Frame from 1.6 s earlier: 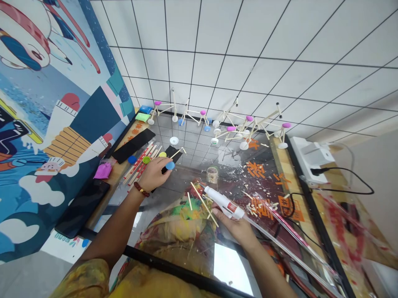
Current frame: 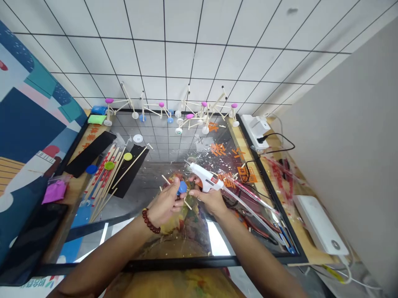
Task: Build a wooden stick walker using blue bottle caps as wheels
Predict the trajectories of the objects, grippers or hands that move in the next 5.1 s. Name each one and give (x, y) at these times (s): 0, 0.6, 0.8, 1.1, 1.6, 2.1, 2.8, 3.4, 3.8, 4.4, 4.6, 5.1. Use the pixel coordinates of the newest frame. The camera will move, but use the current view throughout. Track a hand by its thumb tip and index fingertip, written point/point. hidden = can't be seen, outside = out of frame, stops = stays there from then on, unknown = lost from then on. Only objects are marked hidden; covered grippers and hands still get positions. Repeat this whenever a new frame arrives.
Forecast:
blue bottle cap: (183, 187) (189, 188) (190, 187) (191, 186) (191, 186) (178, 177) (151, 168) hidden hidden hidden hidden hidden
light blue bottle cap: (179, 190) (183, 185) (185, 185) (187, 184) (188, 184) (175, 179) (136, 176) (126, 171) (129, 173) (128, 173) (96, 169) (86, 177)
left hand: (182, 177)/(184, 190) (188, 184)/(187, 186) (189, 185)/(187, 184) (192, 191)/(188, 181) (191, 191)/(188, 180) (175, 175)/(176, 178) (150, 171)/(152, 164) (137, 171)/(138, 166) (143, 173)/(145, 166) (139, 172)/(140, 166) (114, 170)/(113, 165) (109, 172)/(102, 166)

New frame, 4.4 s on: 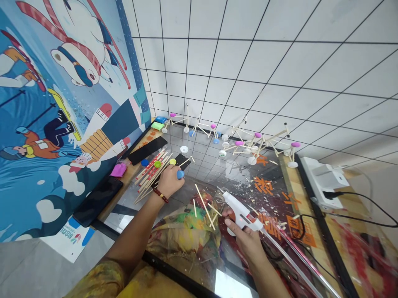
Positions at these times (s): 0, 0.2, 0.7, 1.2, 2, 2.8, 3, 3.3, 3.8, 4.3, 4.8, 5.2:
white hot glue gun: (242, 213) (242, 212) (240, 212) (241, 212) (240, 212) (239, 211) (240, 212) (240, 212) (240, 212) (239, 211) (232, 214) (229, 212)
blue bottle cap: hidden hidden hidden hidden (148, 172) (148, 172) (148, 172) (148, 172) (144, 170) (201, 185) (208, 186) (210, 188)
light blue bottle cap: (180, 175) (160, 163) (152, 167) (144, 172) stops
green bottle cap: (157, 164) (157, 164) (157, 164) (173, 161) (181, 173) (173, 169) (170, 169) stops
yellow bottle cap: (172, 161) (172, 161) (172, 161) (176, 165) (184, 173) (171, 173) (169, 174) (173, 172) (180, 171) stops
left hand: (179, 177)/(181, 172) (163, 168)/(162, 164) (157, 168)/(153, 161) (173, 165)/(175, 161) (181, 172)/(186, 167) (175, 165)/(169, 176) (170, 166)/(167, 172) (147, 160)/(145, 160) (148, 175)/(148, 168) (199, 185)/(201, 183) (206, 187)/(209, 184) (208, 191)/(212, 185)
right hand: (226, 220)/(227, 214) (227, 219)/(228, 213) (226, 219)/(226, 214) (226, 219)/(226, 213) (226, 219)/(224, 213) (226, 219)/(223, 214) (226, 219)/(224, 214) (226, 219)/(224, 213) (226, 220)/(224, 213) (227, 217)/(224, 214) (223, 217)/(221, 215) (221, 217)/(219, 209)

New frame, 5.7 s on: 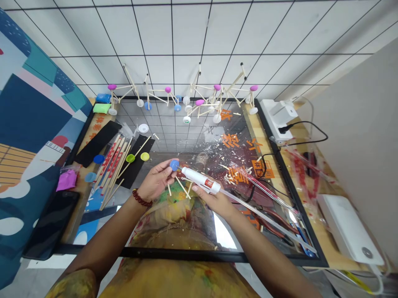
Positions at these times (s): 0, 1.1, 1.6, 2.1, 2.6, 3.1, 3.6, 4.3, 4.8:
right hand: (193, 188)/(189, 178) (192, 188)/(189, 183) (191, 188)/(191, 186) (191, 186)/(190, 180) (190, 184)/(190, 180) (191, 184)/(191, 184) (191, 183)/(193, 186) (197, 186)/(198, 189) (197, 187)/(202, 191)

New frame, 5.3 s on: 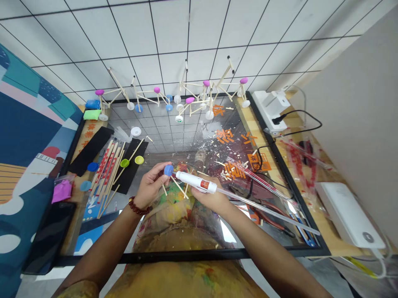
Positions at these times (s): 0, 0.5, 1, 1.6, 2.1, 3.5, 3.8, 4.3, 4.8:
white hot glue gun: (197, 182) (197, 182) (204, 178) (201, 180) (199, 182) (203, 177) (203, 177) (203, 177) (199, 181)
blue bottle cap: (169, 170) (168, 170) (165, 166) (163, 169) (161, 171) (163, 174) stops
left hand: (168, 176)/(170, 164) (167, 174)/(172, 166) (163, 170)/(167, 164) (165, 175)/(165, 164) (163, 176)/(162, 168) (171, 176)/(164, 170) (168, 181)/(165, 171) (165, 181)/(158, 177) (165, 179)/(162, 175)
right hand: (193, 186)/(198, 190) (191, 185)/(194, 189) (192, 183)/(191, 181) (190, 184)/(192, 187) (190, 184)/(190, 187) (191, 182)/(191, 181) stops

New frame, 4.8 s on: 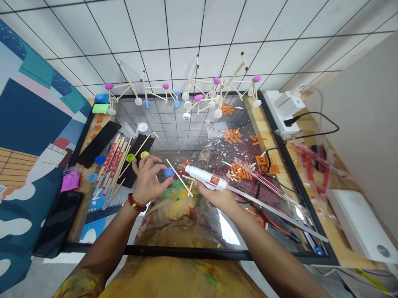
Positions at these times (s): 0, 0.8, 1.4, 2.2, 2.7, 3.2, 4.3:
white hot glue gun: (204, 179) (196, 185) (195, 185) (195, 185) (195, 185) (195, 185) (200, 188)
left hand: (170, 175)/(167, 171) (171, 176)/(173, 171) (172, 175)/(175, 171) (172, 176)/(176, 170) (173, 174)/(176, 171) (173, 176)/(177, 172) (172, 174)/(169, 169)

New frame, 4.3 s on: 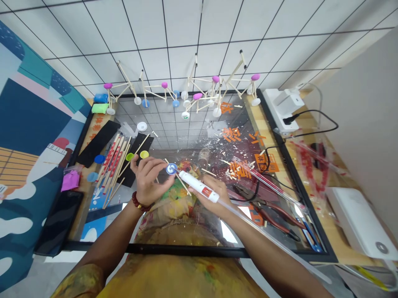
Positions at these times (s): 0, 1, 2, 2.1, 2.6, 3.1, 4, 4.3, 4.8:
blue bottle cap: (171, 169) (156, 159) (172, 166) (173, 166) (173, 166) (170, 164) (164, 168) (171, 169) (175, 172)
left hand: (171, 173)/(168, 168) (154, 158)/(161, 163) (171, 167)/(173, 170) (171, 167)/(173, 170) (173, 169)/(172, 171) (168, 166)/(165, 169) (167, 175)/(160, 165) (169, 176)/(170, 168) (172, 179)/(174, 172)

